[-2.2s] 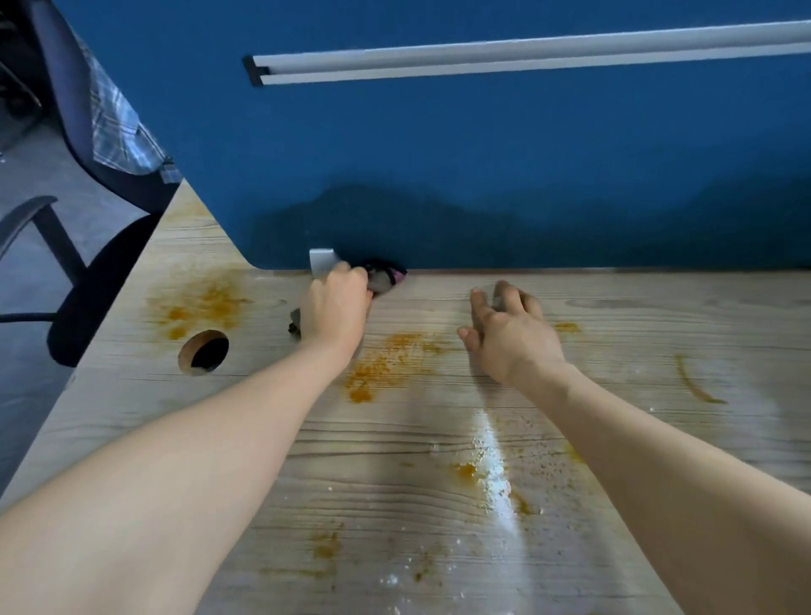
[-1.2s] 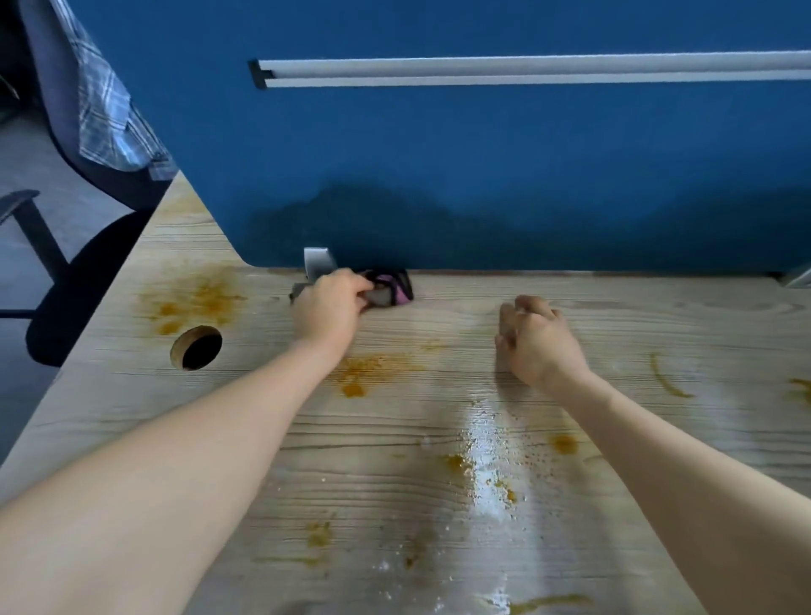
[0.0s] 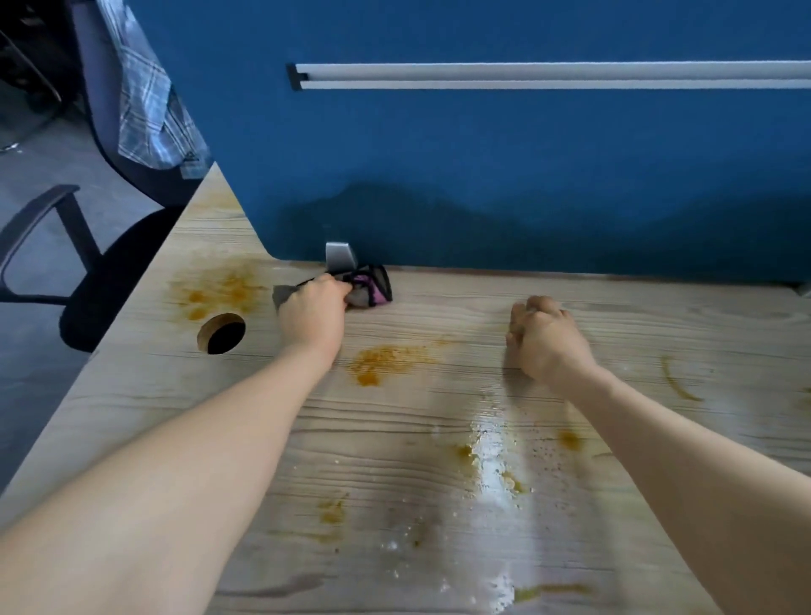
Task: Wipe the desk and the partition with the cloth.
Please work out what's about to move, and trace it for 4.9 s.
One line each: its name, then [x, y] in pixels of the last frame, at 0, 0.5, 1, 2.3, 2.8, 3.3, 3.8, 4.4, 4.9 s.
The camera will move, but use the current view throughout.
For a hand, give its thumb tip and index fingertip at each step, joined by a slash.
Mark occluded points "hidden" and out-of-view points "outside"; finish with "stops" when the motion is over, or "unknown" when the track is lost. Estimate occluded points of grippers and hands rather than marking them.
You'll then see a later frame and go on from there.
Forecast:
grey-brown cloth with pink patch and black trim: [352, 290] [324, 305] [331, 305] [288, 300] [301, 295] [225, 284] [240, 226] [195, 248] [179, 253]
left hand: [336, 289]/[340, 286] [235, 305]/[241, 281] [205, 316]/[204, 285] [202, 316]/[205, 285] [199, 312]/[201, 280] [169, 303]/[180, 274] [147, 310]/[144, 280] stops
right hand: [518, 331]/[516, 323] [322, 291]/[367, 268] [341, 302]/[359, 279] [294, 300]/[315, 261] [321, 284]/[322, 260] [227, 304]/[245, 265] [233, 247]/[248, 211] [188, 283]/[188, 247] [175, 285]/[173, 249]

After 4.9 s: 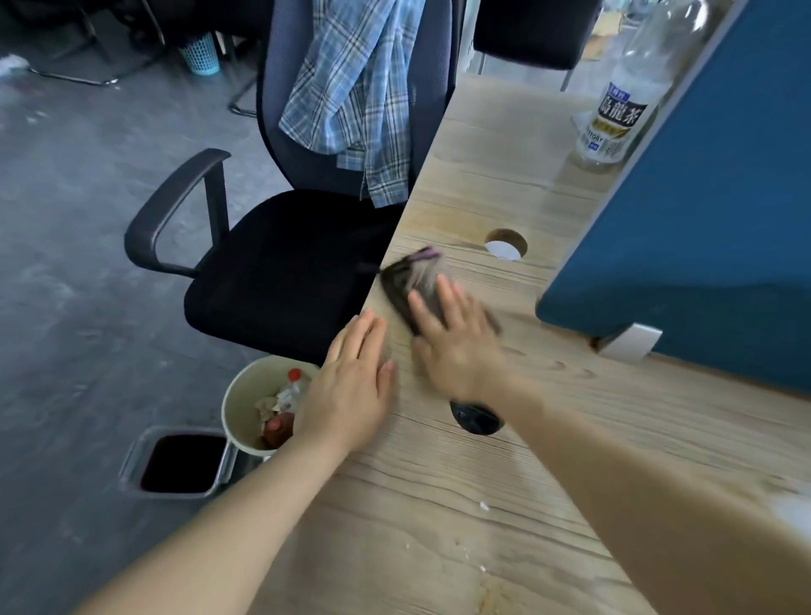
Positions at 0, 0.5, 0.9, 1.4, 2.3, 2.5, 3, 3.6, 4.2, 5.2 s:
grey-brown cloth with pink patch and black trim: [424, 287] [409, 299] [436, 246] [412, 279] [366, 367] [384, 343] [390, 358] [541, 400] [553, 425] outside
left hand: [390, 354]/[380, 310] [391, 353]/[379, 310] [386, 352]/[379, 307] [328, 392]/[341, 363] [320, 447]/[336, 395] [315, 446]/[339, 390] [315, 453]/[341, 396] [419, 461]/[442, 394] [436, 466]/[447, 398] [620, 592]/[616, 516]
right hand: [416, 326]/[414, 279] [401, 338]/[400, 289] [423, 275]/[422, 237] [406, 311]/[403, 271] [364, 407]/[354, 354] [369, 391]/[367, 338] [379, 413]/[377, 354] [518, 455]/[532, 394] [537, 480]/[542, 413] outside/[647, 595]

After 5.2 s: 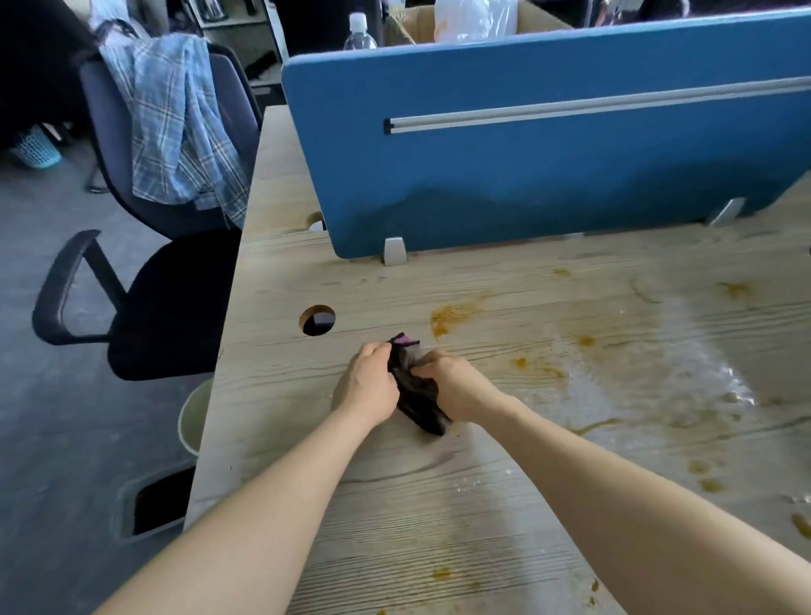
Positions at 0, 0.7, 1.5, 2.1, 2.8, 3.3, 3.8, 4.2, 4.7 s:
grey-brown cloth with pink patch and black trim: [416, 387] [604, 294] outside [795, 267] outside [797, 281] [786, 260] stops
left hand: [386, 366]/[386, 338] [561, 258]/[588, 263] [692, 217]/[662, 220] outside/[768, 242] [802, 275]/[759, 259] [678, 301]/[664, 284] [677, 302]/[653, 290] stops
right hand: [440, 388]/[410, 367] [685, 282]/[670, 255] outside outside outside [777, 273]/[780, 248] [760, 254]/[767, 228] [778, 253]/[785, 232] [770, 256]/[769, 234]

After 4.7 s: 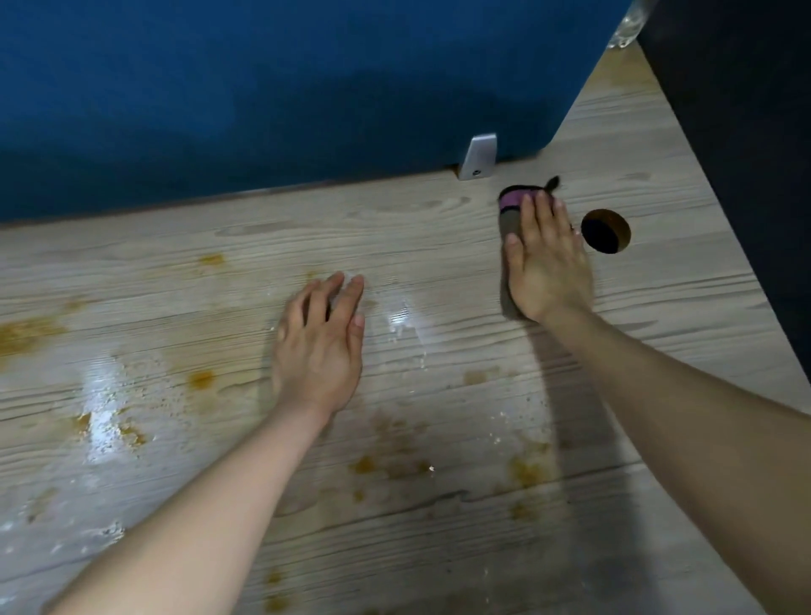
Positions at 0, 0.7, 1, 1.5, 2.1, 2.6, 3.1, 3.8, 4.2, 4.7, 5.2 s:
grey-brown cloth with pink patch and black trim: [536, 241] [485, 250] [448, 273] [442, 296] [496, 301] [432, 329] [500, 389] [624, 367] [552, 423] [551, 433] [523, 460]
left hand: [355, 313]/[351, 279] [353, 314]/[350, 280] [354, 314]/[350, 280] [356, 312]/[352, 279] [356, 311]/[353, 278] [356, 314]/[353, 283] [407, 382]/[403, 342] [408, 383]/[400, 342] [411, 384]/[400, 343] [414, 385]/[401, 343] [418, 387]/[402, 345]
right hand: [510, 234]/[527, 195] [456, 244]/[480, 205] [428, 274]/[434, 225] [423, 295]/[428, 245] [472, 299]/[486, 253] [410, 330]/[422, 279] [488, 387]/[497, 332] [602, 358]/[628, 316] [531, 428]/[543, 372] [522, 439]/[540, 383] [490, 462]/[516, 408]

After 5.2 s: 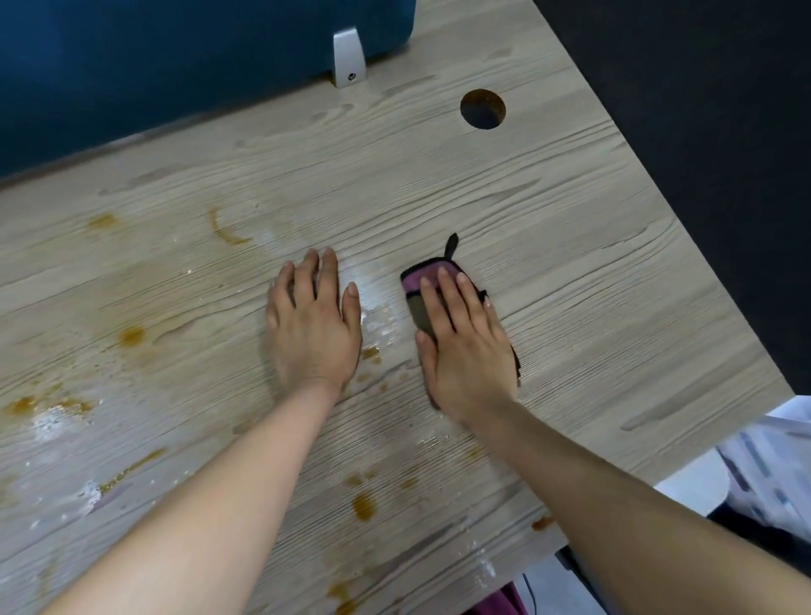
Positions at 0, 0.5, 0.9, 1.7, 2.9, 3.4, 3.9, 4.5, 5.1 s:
grey-brown cloth with pink patch and black trim: [449, 317] [428, 338] [404, 328] [489, 364] [532, 404] [613, 389] [594, 424] [589, 423] [550, 443]
left hand: [344, 285]/[322, 255] [342, 288]/[322, 254] [333, 287]/[321, 252] [388, 359]/[378, 325] [404, 403]/[390, 364] [424, 504]/[404, 456] stops
right hand: [423, 328]/[433, 276] [408, 353]/[405, 304] [381, 337]/[370, 288] [466, 368]/[469, 322] [509, 410]/[510, 361] [586, 392]/[595, 346] [571, 434]/[566, 385] [568, 429]/[579, 379] [516, 454]/[537, 398]

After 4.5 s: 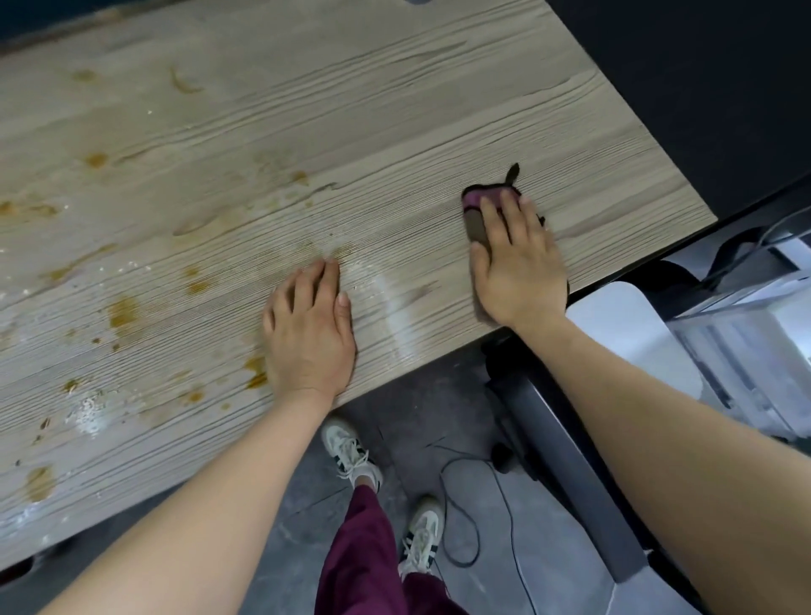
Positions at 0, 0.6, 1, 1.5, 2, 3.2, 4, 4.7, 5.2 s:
grey-brown cloth with pink patch and black trim: [503, 238] [462, 249] [501, 233] [359, 318] [369, 294] [293, 323] [329, 227] [295, 256] [286, 316]
left hand: [337, 294]/[326, 261] [338, 294]/[327, 261] [337, 293]/[326, 261] [285, 304]/[293, 278] [215, 358]/[213, 322] [214, 357]/[212, 320] [215, 357]/[211, 321] [207, 341]/[219, 320] [294, 269]/[255, 237]
right hand: [481, 241]/[493, 199] [428, 258]/[448, 208] [476, 237]/[488, 190] [327, 334]/[347, 281] [334, 310]/[362, 259] [273, 345]/[270, 294] [309, 238]/[307, 192] [264, 266]/[266, 215] [372, 207]/[364, 185]

